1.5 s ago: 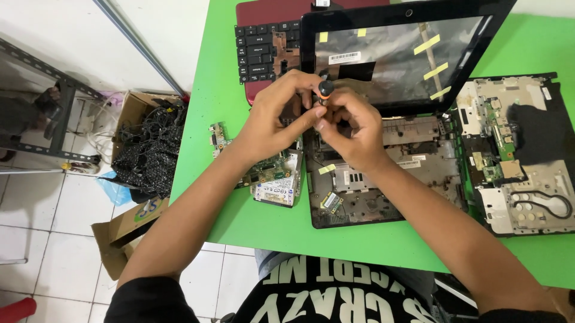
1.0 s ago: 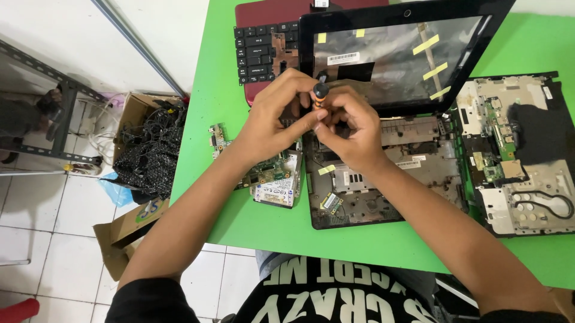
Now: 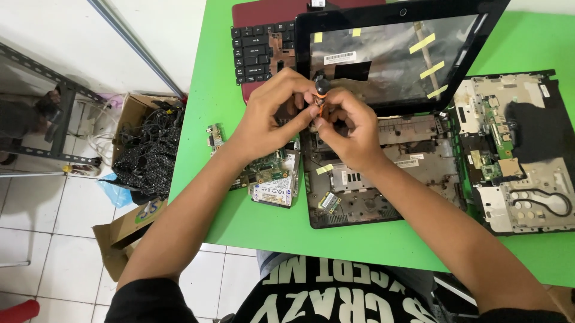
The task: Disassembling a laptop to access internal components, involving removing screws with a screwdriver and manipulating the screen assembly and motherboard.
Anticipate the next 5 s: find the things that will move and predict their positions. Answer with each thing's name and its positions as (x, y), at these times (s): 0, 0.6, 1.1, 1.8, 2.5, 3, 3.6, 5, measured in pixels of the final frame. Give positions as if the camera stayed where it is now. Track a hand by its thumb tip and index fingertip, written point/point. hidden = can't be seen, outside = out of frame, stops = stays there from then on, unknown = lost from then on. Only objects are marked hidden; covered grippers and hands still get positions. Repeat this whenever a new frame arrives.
orange and black screwdriver: (320, 99) (321, 99) (315, 99) (309, 101) (312, 98) (320, 100) (366, 84) (356, 84)
left hand: (317, 105)/(320, 94) (321, 109)/(321, 91) (319, 106)/(322, 95) (320, 108)/(312, 90) (319, 108)/(311, 75) (313, 98)/(320, 82) (324, 128)/(319, 118) (331, 124)/(332, 120)
right hand: (317, 116)/(317, 107) (315, 115)/(316, 110) (315, 118)/(318, 108) (311, 120)/(314, 105) (310, 117)/(312, 105) (315, 115)/(316, 105) (352, 91)/(359, 87) (345, 90)/(348, 87)

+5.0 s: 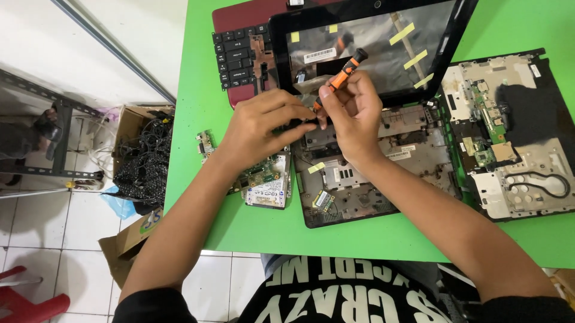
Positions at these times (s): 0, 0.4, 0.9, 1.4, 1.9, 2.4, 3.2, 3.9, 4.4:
orange and black screwdriver: (338, 81) (355, 77) (353, 85) (308, 182) (301, 187) (296, 185) (304, 187) (326, 183) (326, 183)
maroon ASUS laptop lid with black bezel: (370, 50) (370, 50) (370, 50) (375, 54) (375, 52) (335, 43) (338, 64) (344, 63) (360, 44)
left hand: (315, 123)/(315, 119) (298, 104)/(297, 102) (304, 113)/(290, 109) (285, 88)/(281, 67) (288, 81)/(286, 65) (259, 74)/(256, 65) (262, 81)/(260, 65) (270, 78)/(250, 50) (280, 83)/(274, 65)
right hand: (327, 87)/(330, 84) (347, 77)/(350, 80) (342, 85)/(344, 86) (307, 192)/(309, 186) (305, 196)/(305, 191) (307, 192)/(308, 189) (314, 190)/(310, 185) (474, 92)/(486, 63) (506, 114)/(529, 94)

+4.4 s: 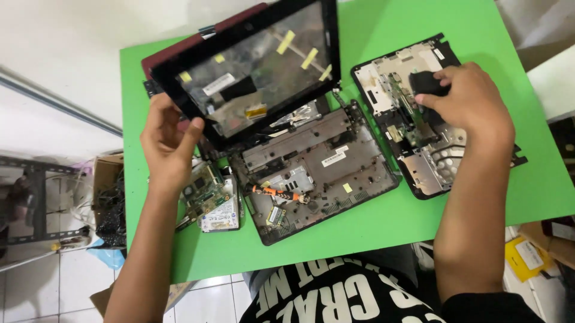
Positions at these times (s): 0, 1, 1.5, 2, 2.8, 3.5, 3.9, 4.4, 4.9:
orange and black screwdriver: (280, 194) (280, 194) (297, 203) (368, 83) stops
maroon ASUS laptop lid with black bezel: (253, 72) (308, 135) (297, 152) (298, 155) (317, 190) (272, 104) (245, 90) (242, 89) (240, 86)
black cloth: (429, 88) (308, 206) (334, 213) (438, 128) (393, 133) (373, 116) (367, 121) stops
left hand: (198, 117)/(187, 104) (223, 158)/(214, 149) (231, 164)/(239, 147) (234, 186)/(243, 167) (238, 213)/(260, 181) (215, 144)/(221, 128) (194, 119)/(190, 116) (187, 120)/(181, 118) (183, 118)/(180, 112)
right hand: (419, 99)/(437, 77) (296, 224)/(294, 200) (317, 216)/(309, 201) (418, 132)/(433, 128) (381, 141)/(396, 162) (358, 80)/(347, 99) (350, 129)/(341, 86) (342, 133)/(344, 86) (347, 134)/(352, 93)

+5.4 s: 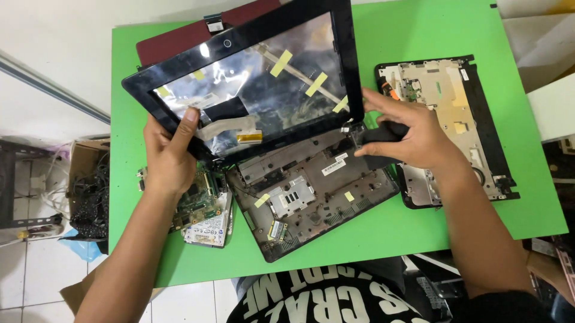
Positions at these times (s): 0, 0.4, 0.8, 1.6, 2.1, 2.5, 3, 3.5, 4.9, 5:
maroon ASUS laptop lid with black bezel: (256, 85) (254, 87) (249, 85) (286, 106) (313, 143) (317, 158) (299, 93) (308, 79) (292, 95) (289, 95)
black cloth: (383, 142) (383, 140) (385, 143) (377, 140) (384, 138) (385, 150) (389, 141) (395, 137) (380, 144) (376, 146)
left hand: (191, 114)/(185, 103) (186, 117)/(177, 102) (181, 113)/(176, 101) (224, 148)/(226, 135) (240, 182)/(251, 156) (245, 202)/(260, 164) (223, 139)/(210, 102) (262, 186)/(186, 90) (247, 151)/(219, 100) (234, 141)/(217, 99)
right hand: (363, 151)/(365, 91) (363, 152)/(366, 100) (368, 155)/(366, 99) (363, 102)/(359, 95) (367, 114)/(362, 105) (377, 127)/(371, 116) (383, 96)/(385, 82) (386, 94)/(385, 83) (367, 102)/(366, 89) (365, 102)/(366, 88)

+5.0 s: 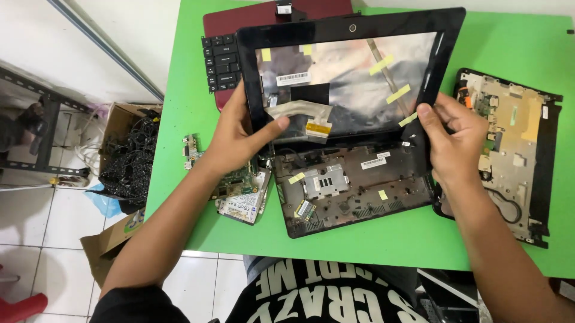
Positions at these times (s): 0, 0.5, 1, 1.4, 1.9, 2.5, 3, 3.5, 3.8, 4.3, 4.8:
maroon ASUS laptop lid with black bezel: (346, 84) (331, 81) (333, 80) (322, 87) (323, 96) (335, 85) (343, 105) (371, 164) (356, 174) (350, 178) (354, 179)
black cloth: (420, 151) (444, 174) (429, 166) (414, 172) (419, 159) (409, 164) (412, 158) (433, 155) (446, 153) (468, 150) (409, 125)
left hand: (288, 119)/(277, 76) (263, 91)/(263, 87) (261, 86)/(261, 73) (255, 99)/(230, 56) (262, 110)/(235, 65) (274, 102)/(231, 55) (265, 99)/(238, 62) (282, 178)/(298, 185) (274, 203)/(300, 174) (308, 188)/(321, 137) (339, 185)/(337, 130)
right hand: (419, 104)/(421, 91) (422, 157)/(430, 90) (393, 174)/(429, 81) (393, 168)/(425, 85) (389, 165)/(418, 87) (397, 122)/(415, 92) (420, 109)/(421, 105) (434, 139)/(432, 124) (449, 161)/(408, 153) (486, 106)/(462, 136) (421, 130)/(414, 82)

